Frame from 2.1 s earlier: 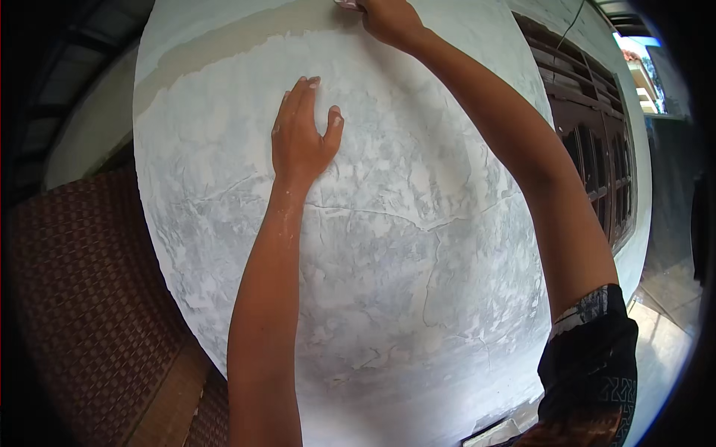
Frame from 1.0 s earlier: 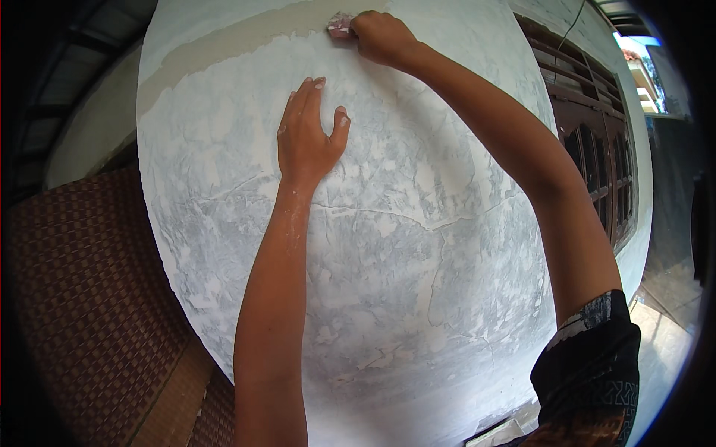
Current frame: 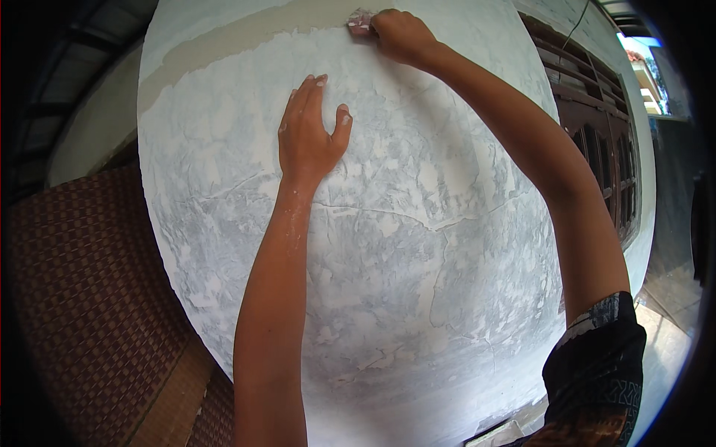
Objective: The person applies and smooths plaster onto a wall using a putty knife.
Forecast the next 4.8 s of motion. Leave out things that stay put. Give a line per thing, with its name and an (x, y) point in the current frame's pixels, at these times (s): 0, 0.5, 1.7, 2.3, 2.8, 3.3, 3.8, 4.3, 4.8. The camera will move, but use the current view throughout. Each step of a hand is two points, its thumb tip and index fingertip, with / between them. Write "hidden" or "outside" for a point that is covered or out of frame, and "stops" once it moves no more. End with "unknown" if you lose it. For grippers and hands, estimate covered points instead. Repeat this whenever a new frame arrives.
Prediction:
red plastic putty knife: (360, 23) (359, 24) (391, 2) (371, 13) (360, 20) (340, 32) (327, 47) (342, 41) (462, 191)
right hand: (380, 36)/(379, 32) (380, 36)/(377, 32) (387, 5)/(391, 10) (383, 23)/(384, 23) (379, 30)/(378, 28) (373, 38)/(368, 36) (360, 51)/(355, 46) (373, 54)/(367, 49) (467, 206)/(460, 214)

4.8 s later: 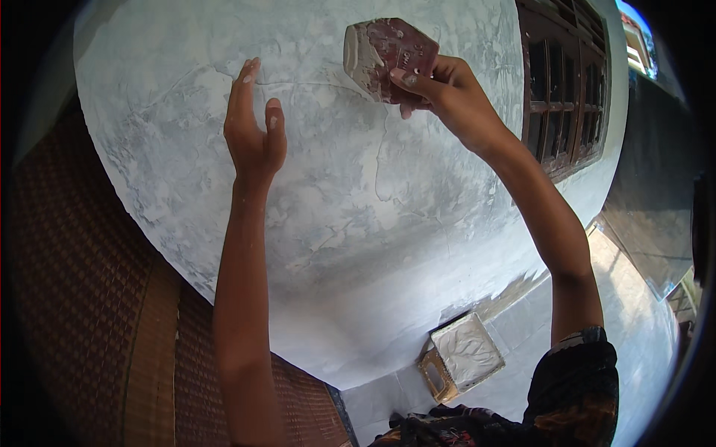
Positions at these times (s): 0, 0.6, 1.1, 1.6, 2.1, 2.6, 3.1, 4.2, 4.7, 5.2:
red plastic putty knife: (389, 60) (481, 271) (497, 335) (491, 362) (476, 365) (469, 371) (456, 372) (459, 373) (452, 362) (452, 364)
left hand: (275, 96)/(259, 62) (406, 306)/(385, 275) (453, 366)/(437, 346) (453, 388)/(437, 373) unknown
right hand: (394, 73)/(389, 83) (486, 276)/(475, 278) (500, 340)/(491, 342) (492, 366)/(487, 369) (477, 372)/(475, 374) (470, 373)/(470, 375) (459, 371)/(459, 372) (459, 374)/(458, 374) (455, 364)/(454, 361) (455, 364)/(449, 361)

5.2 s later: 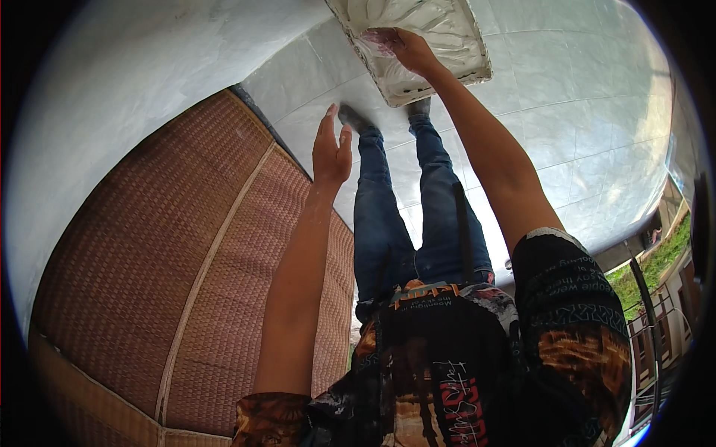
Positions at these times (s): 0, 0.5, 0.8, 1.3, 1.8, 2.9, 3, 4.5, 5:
red plastic putty knife: (381, 39) (400, 72) (391, 68) (401, 64) (396, 20) hidden hidden hidden hidden
right hand: (387, 42)/(377, 32) (405, 74)/(406, 68) (394, 71)/(396, 64) (402, 64)/(395, 60) (406, 17)/(384, 6) unknown

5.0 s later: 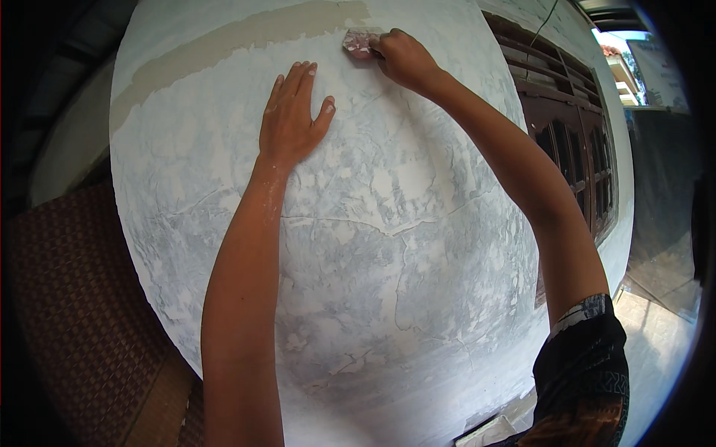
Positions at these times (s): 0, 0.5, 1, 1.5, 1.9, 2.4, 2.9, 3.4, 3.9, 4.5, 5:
red plastic putty knife: (361, 44) (350, 52) (360, 12) (350, 8) (368, 9) (360, 16) (366, 10) (370, 10) (364, 10) (369, 22) (357, 24)
right hand: (381, 54)/(375, 52) (370, 62)/(364, 58) (379, 17)/(376, 12) (368, 13)/(369, 14) (386, 17)/(379, 18) (379, 26)/(368, 18) (386, 15)/(381, 18) (391, 18)/(386, 22) (382, 18)/(380, 21) (391, 31)/(389, 31) (375, 36)/(375, 35)

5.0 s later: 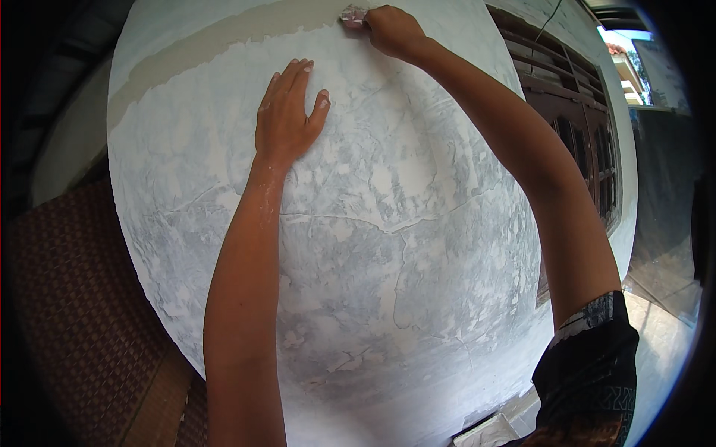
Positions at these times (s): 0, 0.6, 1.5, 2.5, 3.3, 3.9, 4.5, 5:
red plastic putty knife: (354, 18) (337, 45) outside outside (328, 17) (349, 1) (367, 0) (379, 3)
right hand: (372, 30)/(372, 29) (359, 54)/(357, 51) (372, 3)/(374, 6) outside/(374, 4) (353, 28)/(350, 28) (365, 7)/(365, 10) (384, 3)/(381, 5) (391, 4)/(389, 5)

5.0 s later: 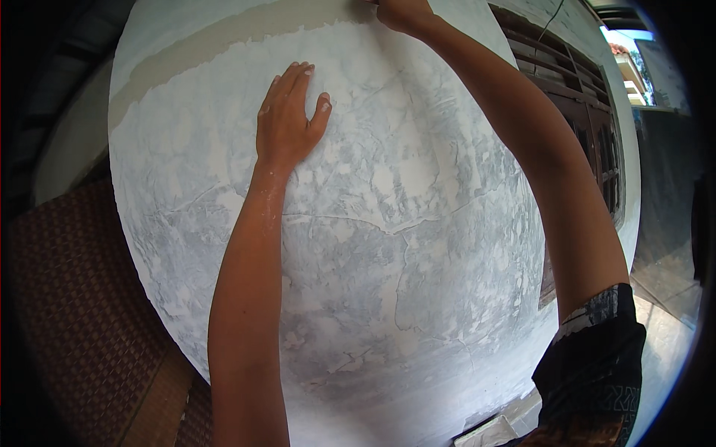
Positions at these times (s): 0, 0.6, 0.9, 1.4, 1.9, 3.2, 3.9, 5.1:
red plastic putty knife: (371, 2) (339, 20) (349, 1) (347, 1) (354, 4) (340, 11) (347, 4) (433, 201)
right hand: (383, 3)/(382, 5) (355, 31)/(354, 29) (358, 6)/(365, 8) (342, 9)/(361, 12) (349, 12)/(366, 15) (356, 20)/(356, 20) (356, 8)/(364, 14) (445, 207)/(438, 218)

